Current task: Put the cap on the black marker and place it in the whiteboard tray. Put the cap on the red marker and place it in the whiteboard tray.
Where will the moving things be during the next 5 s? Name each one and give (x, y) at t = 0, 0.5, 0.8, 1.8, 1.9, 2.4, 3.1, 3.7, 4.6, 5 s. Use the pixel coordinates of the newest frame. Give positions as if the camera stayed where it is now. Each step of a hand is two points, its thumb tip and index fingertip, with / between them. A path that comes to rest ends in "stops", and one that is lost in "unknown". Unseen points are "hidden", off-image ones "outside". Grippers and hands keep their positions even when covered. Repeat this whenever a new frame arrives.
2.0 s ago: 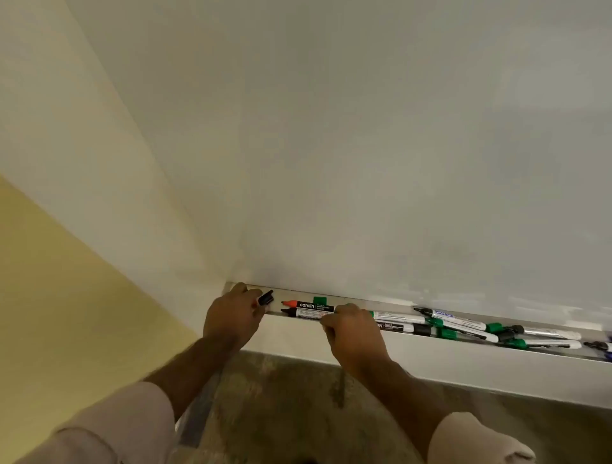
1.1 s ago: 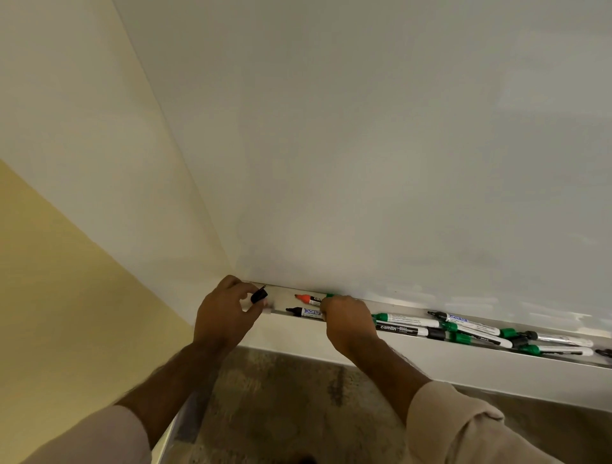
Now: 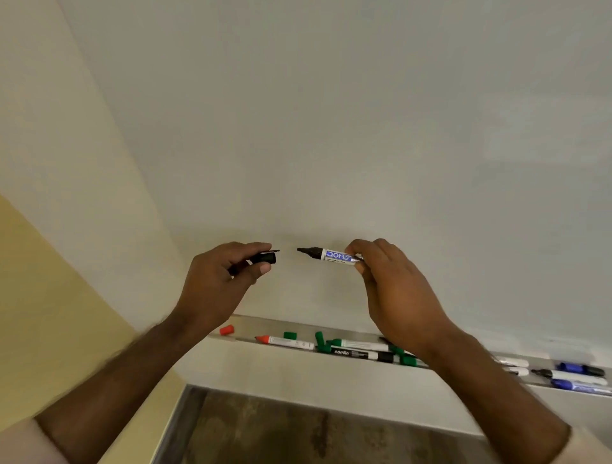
black marker with white barrel: (337, 256) (412, 253) (440, 255) (345, 246) (333, 255) (276, 321) (277, 336) stops
black marker cap: (263, 258) (360, 248) (402, 253) (315, 238) (303, 248) (253, 313) (246, 333) stops
red marker with white barrel: (286, 342) (286, 342) (286, 342) (286, 342) (286, 342) (286, 342) (286, 342) (282, 343) (331, 249) (365, 221)
red marker cap: (227, 330) (227, 330) (227, 330) (227, 330) (227, 330) hidden hidden (222, 328) (253, 253) (288, 212)
left hand: (263, 266)/(269, 245) (367, 259)/(373, 231) (406, 262)/(413, 229) (307, 244)/(316, 229) (294, 257)/(303, 242) (242, 318)/(249, 310) (235, 327)/(235, 325) (227, 324)/(227, 328) (256, 261)/(261, 249) (290, 224)/(293, 200)
right hand: (362, 263)/(347, 252) (462, 258)/(435, 245) (482, 262)/(454, 246) (355, 239)/(347, 242) (340, 253)/(332, 250) (285, 342)/(284, 321) (291, 350)/(292, 345) (292, 339)/(294, 331) (355, 259)/(352, 256) (408, 225)/(395, 216)

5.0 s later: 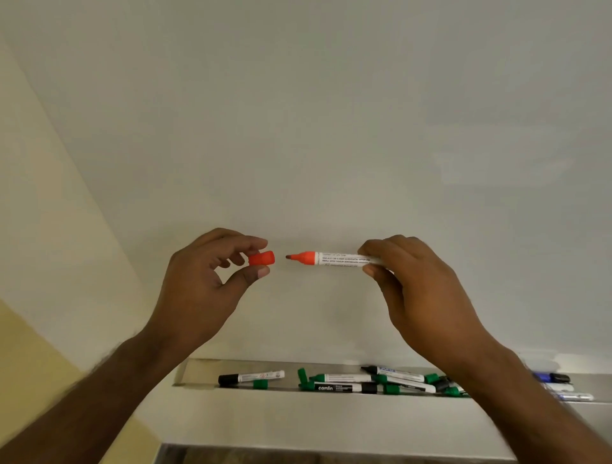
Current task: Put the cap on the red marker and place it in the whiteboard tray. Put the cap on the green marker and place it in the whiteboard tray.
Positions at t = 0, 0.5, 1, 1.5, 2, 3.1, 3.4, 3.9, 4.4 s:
red marker with white barrel: (335, 259) (339, 272) (331, 271) (271, 321) (243, 363) (264, 365) stops
red marker cap: (261, 258) (286, 272) (289, 270) (244, 322) (229, 367) stops
green marker with white barrel: (341, 378) (341, 378) (341, 378) (341, 378) (341, 378) (341, 378) (331, 376) (332, 358) (349, 280)
green marker cap: (260, 384) (260, 384) (260, 384) (260, 384) (260, 384) (260, 384) (256, 383) (259, 365) (276, 282)
left hand: (264, 268)/(265, 245) (294, 278)/(298, 259) (282, 273)/(289, 256) (242, 328)/(247, 316) (220, 369)/(228, 361) (274, 375)/(254, 382) (267, 375)/(255, 386) (267, 371)/(259, 358) (285, 293)/(277, 272)
right hand: (373, 261)/(361, 253) (373, 272)/(359, 262) (359, 266)/(344, 268) (297, 328)/(292, 319) (267, 371)/(264, 366) (348, 371)/(338, 374) (347, 374)/(337, 375) (345, 355)/(338, 357) (368, 286)/(360, 279)

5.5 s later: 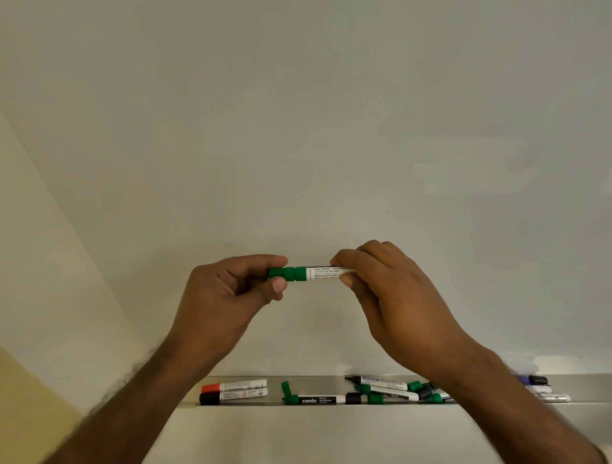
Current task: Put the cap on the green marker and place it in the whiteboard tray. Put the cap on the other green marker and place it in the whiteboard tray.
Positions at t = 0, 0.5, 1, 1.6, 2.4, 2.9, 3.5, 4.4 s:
green marker with white barrel: (326, 273) (331, 284) (331, 326) (322, 383) (307, 398) stops
green marker cap: (281, 274) (301, 286) (306, 326) (304, 381) (280, 396) stops
green marker with white barrel: (315, 399) (315, 399) (315, 399) (315, 399) (301, 396) (302, 393) (314, 330) (350, 256)
green marker cap: (286, 388) (286, 388) (286, 388) (284, 385) (250, 371) (238, 380) (250, 320) (293, 256)
left hand: (281, 284)/(286, 262) (291, 288)/(306, 284) (284, 342)/(285, 327) (291, 380)/(280, 388) (254, 373)/(245, 373) (245, 382)/(241, 374) (252, 326)/(257, 314) (297, 262)/(303, 244)
right hand: (349, 272)/(333, 261) (348, 280)/(337, 276) (347, 334)/(336, 317) (343, 408)/(336, 394) (314, 395)/(310, 387) (316, 393)/(307, 385) (331, 334)/(318, 328) (353, 268)/(339, 245)

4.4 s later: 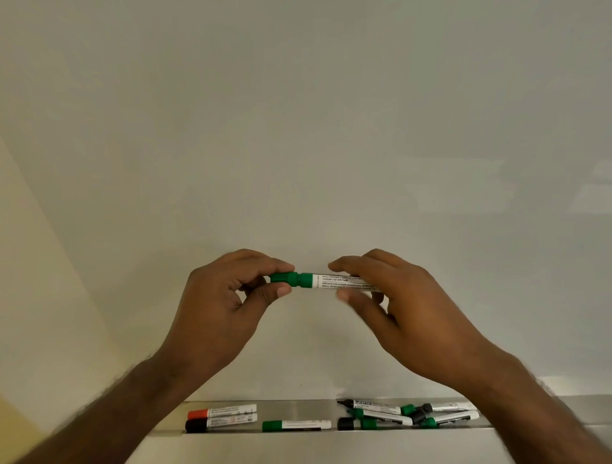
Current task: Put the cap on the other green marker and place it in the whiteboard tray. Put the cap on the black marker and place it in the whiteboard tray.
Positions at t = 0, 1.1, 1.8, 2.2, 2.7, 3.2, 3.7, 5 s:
green marker with white barrel: (302, 425) (302, 425) (302, 425) (287, 427) (287, 425) (300, 425) stops
green marker with white barrel: (338, 281) (302, 348) (284, 412) (281, 414) (288, 414) (298, 416) stops
green marker cap: (284, 278) (273, 347) (266, 415) stops
black marker with white barrel: (371, 406) (371, 406) (371, 406) (371, 406) (371, 406) (371, 406) (371, 406) (385, 406)
black marker cap: (345, 423) (345, 423) (345, 423) (345, 423) (345, 423) (345, 423) (349, 423) (323, 435)
left hand: (288, 285)/(294, 267) (272, 352)/(279, 340) (224, 425)/(230, 411) (225, 423)/(232, 413) (228, 427)/(231, 412) (312, 421)/(312, 418) (355, 425)/(345, 420) (322, 435)/(319, 423)
right hand: (343, 291)/(329, 268) (311, 352)/(301, 338) (297, 418)/(290, 407) (289, 416)/(286, 407) (286, 420)/(291, 403) (385, 413)/(378, 407) (401, 416)/(393, 416) (402, 407)/(394, 407)

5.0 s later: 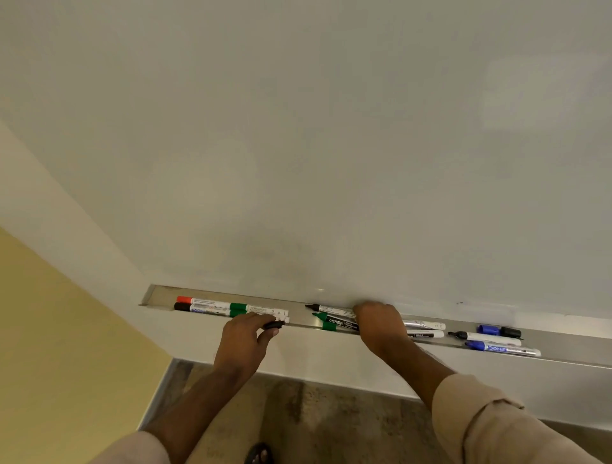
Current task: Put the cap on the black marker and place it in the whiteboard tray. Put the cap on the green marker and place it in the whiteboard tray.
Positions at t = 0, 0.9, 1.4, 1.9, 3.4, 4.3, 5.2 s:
black marker with white barrel: (336, 311) (245, 209) (183, 201) (175, 199) (265, 279) (255, 298) (259, 300)
black marker cap: (273, 325) (194, 212) (154, 197) (154, 198) (241, 276) (238, 298) (237, 299)
left hand: (275, 326)/(275, 317) (198, 222)/(196, 204) (163, 207)/(157, 185) (155, 202)/(161, 186) (239, 279)/(242, 268) (234, 298)/(239, 294) (337, 318)/(317, 326)
right hand: (362, 316)/(356, 316) (300, 220)/(294, 217) (256, 207)/(252, 206) (252, 202)/(239, 200) (300, 288)/(290, 285) (300, 306)/(292, 300) (349, 320)/(348, 319)

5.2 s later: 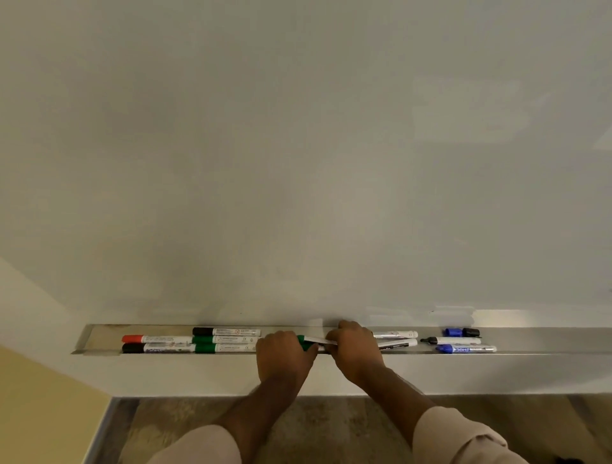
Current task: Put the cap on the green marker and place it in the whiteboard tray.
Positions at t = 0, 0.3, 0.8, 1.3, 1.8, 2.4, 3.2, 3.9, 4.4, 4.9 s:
green marker with white barrel: (322, 341) (324, 327) (338, 279) (346, 288) (353, 304) (347, 296) (309, 349) (332, 350) stops
green marker cap: (306, 345) (284, 338) (238, 277) (241, 257) (269, 268) (289, 273) (282, 345) (280, 347) stops
black marker with white barrel: (393, 335) (393, 335) (393, 335) (393, 335) (393, 335) (393, 335) (393, 335) (375, 336) (383, 334) (386, 331)
left hand: (317, 341)/(296, 351) (298, 340)/(290, 344) (235, 284)/(248, 261) (236, 264)/(251, 240) (260, 262)/(273, 268) (281, 270)/(292, 269) (279, 345)/(282, 337) (310, 340)/(312, 339) (350, 336)/(353, 333) (347, 333)/(344, 335)
right hand: (329, 340)/(327, 339) (336, 331)/(330, 326) (347, 276)/(336, 266) (351, 260)/(330, 247) (343, 264)/(324, 256) (344, 273)/(328, 267) (321, 339)/(312, 333) (387, 334)/(376, 330) (402, 335)/(391, 334) (403, 331)/(395, 332)

